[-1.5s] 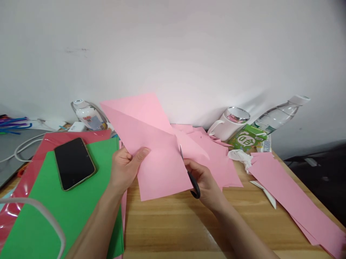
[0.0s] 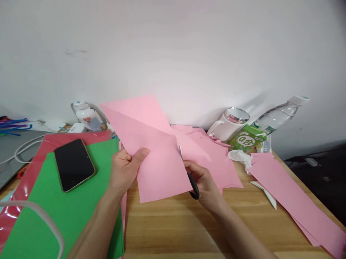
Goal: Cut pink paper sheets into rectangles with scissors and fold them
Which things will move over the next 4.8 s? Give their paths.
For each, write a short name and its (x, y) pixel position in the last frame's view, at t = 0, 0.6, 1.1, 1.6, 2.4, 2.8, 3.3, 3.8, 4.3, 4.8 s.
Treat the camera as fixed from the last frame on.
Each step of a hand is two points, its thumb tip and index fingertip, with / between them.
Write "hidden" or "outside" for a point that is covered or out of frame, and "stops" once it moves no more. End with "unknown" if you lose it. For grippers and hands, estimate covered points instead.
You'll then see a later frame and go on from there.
pink paper sheet with slits: (157, 147) (157, 147) (159, 149) (158, 149) (161, 151) (161, 152) (161, 153) (162, 154) stops
left hand: (145, 152)/(143, 151) (145, 152)/(143, 154) (148, 152)/(146, 159) (148, 153)/(146, 158) (153, 154)/(149, 162) (153, 153)/(148, 162) (152, 154)/(146, 162) (155, 154)/(148, 162) stops
right hand: (176, 191)/(174, 171) (175, 189)/(174, 170) (175, 189)/(175, 168) (175, 189)/(176, 169) (177, 183)/(177, 166) (178, 184)/(176, 167) (177, 183)/(175, 167) (176, 182)/(178, 167) (175, 181)/(178, 167) (176, 179)/(178, 163)

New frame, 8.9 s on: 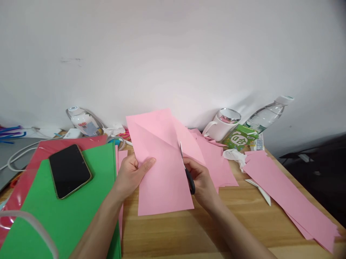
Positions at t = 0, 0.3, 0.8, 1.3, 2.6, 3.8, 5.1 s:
black-handled scissors: (187, 170) (186, 170) (187, 170) (188, 166) (193, 158) (205, 160) (183, 166)
pink paper sheet with slits: (161, 159) (160, 159) (159, 160) (156, 155) (146, 168) (140, 195) (140, 195)
pink paper half-sheet rectangle: hidden hidden (195, 152) (195, 152) (181, 153) (167, 171) (161, 172)
left hand: (155, 159)/(144, 171) (155, 159)/(146, 169) (154, 159)/(147, 168) (151, 157)/(152, 162) (147, 158)/(142, 146) (132, 144)/(155, 148) (160, 161)/(162, 161)
right hand: (172, 180)/(174, 167) (171, 180)/(173, 166) (173, 179)/(172, 165) (178, 169)/(178, 160) (194, 160)/(196, 151) (213, 165)/(205, 162) (178, 163)/(179, 157)

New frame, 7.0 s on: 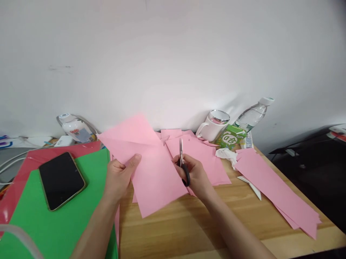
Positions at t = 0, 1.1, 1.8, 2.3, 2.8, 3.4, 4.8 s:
black-handled scissors: (183, 165) (217, 157) (195, 163) (190, 166) (198, 161) (212, 155) (183, 179)
pink paper half-sheet rectangle: (147, 165) (149, 176) (149, 190) stops
creased pink paper square: hidden (181, 155) (167, 162) (172, 172) (165, 163) (170, 155) (142, 126)
left hand: (139, 157)/(140, 159) (152, 161)/(151, 152) (152, 159)/(143, 150) (164, 175)/(163, 175) unknown
right hand: (172, 168)/(175, 166) (205, 151)/(212, 148) (183, 162)/(190, 158) (185, 170)/(178, 168) (186, 161)/(190, 156) (200, 152)/(208, 150) (176, 189)/(174, 175)

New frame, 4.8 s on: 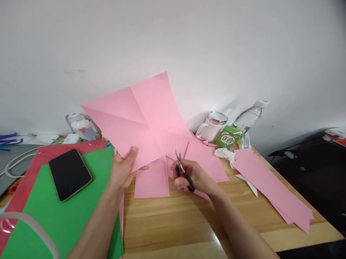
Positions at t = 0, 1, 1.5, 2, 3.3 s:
black-handled scissors: (183, 173) (176, 176) stops
creased pink paper square: (146, 124) (150, 124) (153, 124) stops
left hand: (141, 146)/(139, 146) (147, 152)/(146, 150) (151, 154)/(149, 153) stops
right hand: (177, 181)/(175, 170) (168, 182)/(165, 171) (169, 183)/(166, 172) (169, 183)/(166, 172) (168, 182)/(167, 176)

